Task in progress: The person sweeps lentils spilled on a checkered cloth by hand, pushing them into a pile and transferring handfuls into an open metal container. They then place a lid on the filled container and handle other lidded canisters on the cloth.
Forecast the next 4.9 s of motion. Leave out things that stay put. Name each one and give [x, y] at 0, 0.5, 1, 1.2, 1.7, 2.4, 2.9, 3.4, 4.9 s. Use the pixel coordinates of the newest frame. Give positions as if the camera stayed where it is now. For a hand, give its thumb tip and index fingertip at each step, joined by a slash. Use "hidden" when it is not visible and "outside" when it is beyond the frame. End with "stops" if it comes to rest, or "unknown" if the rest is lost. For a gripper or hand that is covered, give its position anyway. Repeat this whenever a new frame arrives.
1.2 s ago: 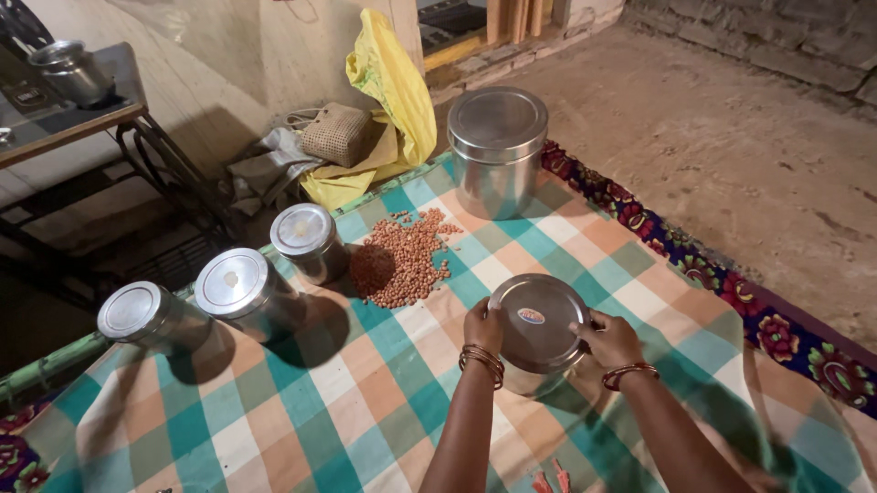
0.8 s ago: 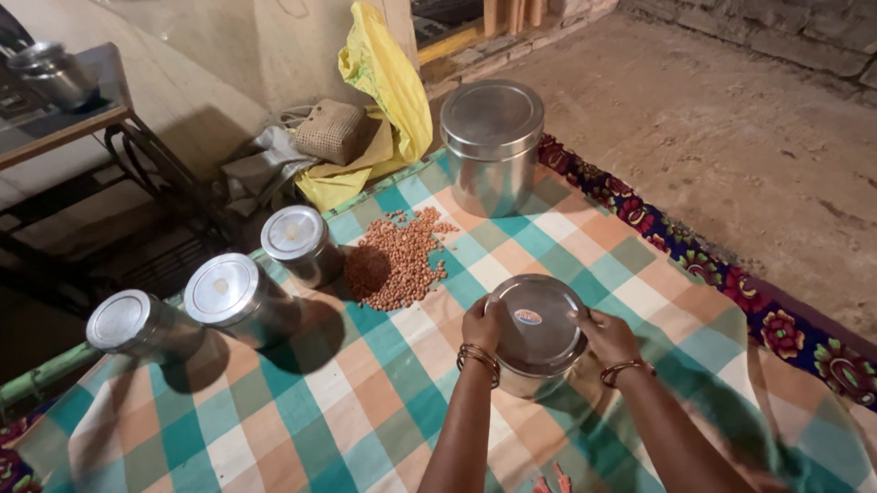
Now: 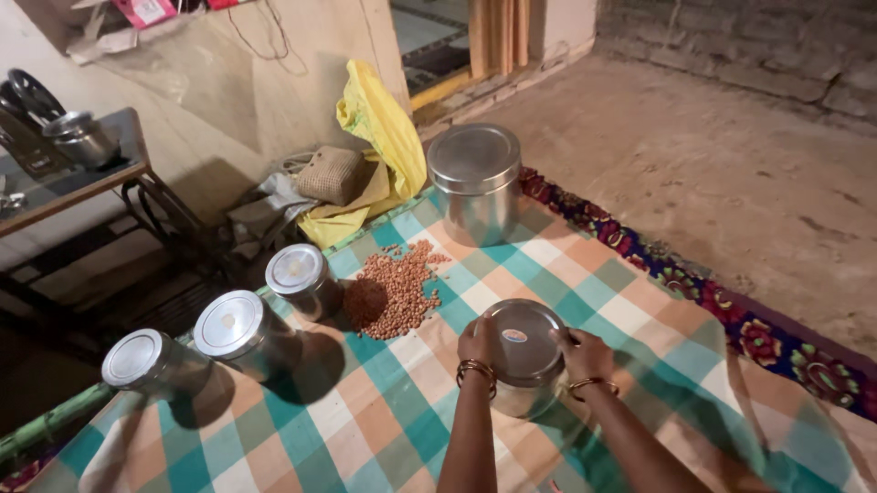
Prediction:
steel canister with sticker on lid: [523, 356] [527, 338] [575, 257] [582, 244] [569, 267] [569, 267] [569, 267] [569, 267] hidden
small steel canister: [307, 289] [307, 289] [307, 289] [307, 289] [307, 289] [303, 289] [320, 293] [337, 342] [342, 386]
small round steel lid: [295, 268] [295, 268] [295, 268] [295, 268] [295, 268] [299, 270] [314, 272] [329, 327] [510, 326]
left hand: [489, 306]/[481, 314] [501, 327]/[489, 324] [558, 241]/[520, 258] [564, 232]/[528, 263] [420, 219]/[393, 208] [293, 298]/[273, 281] [363, 332]/[323, 328] [364, 358]/[297, 329] [347, 434]/[304, 370]
right hand: [547, 325]/[562, 328] [539, 343]/[554, 343] [595, 259]/[605, 261] [605, 247]/[613, 258] [555, 297]/[557, 294] [353, 299]/[337, 240] [328, 311]/[296, 254] [354, 365]/[320, 301] [503, 358]/[518, 298]

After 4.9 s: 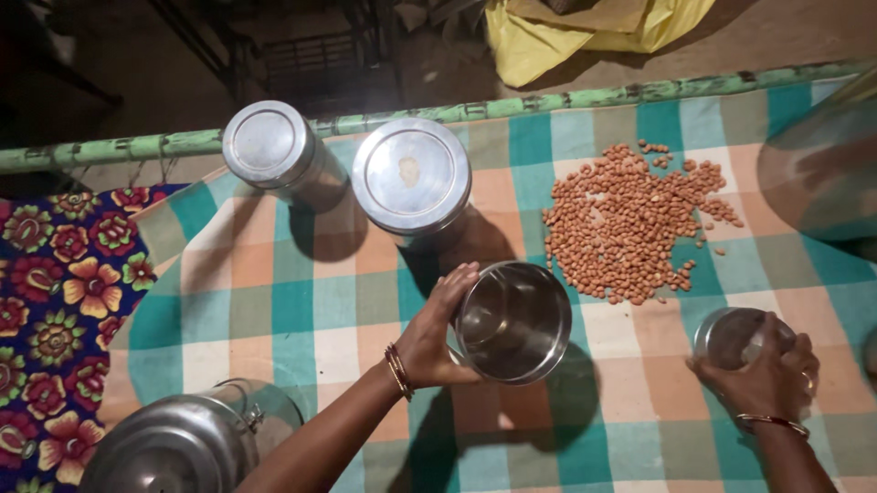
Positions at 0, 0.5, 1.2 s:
small steel canister: [511, 323] [486, 322] [556, 271]
left hand: [487, 377]/[473, 274] [463, 380]/[446, 270] [411, 238]/[467, 197]
right hand: [690, 366]/[774, 313] [524, 393]/[524, 344] [627, 320]/[597, 288]

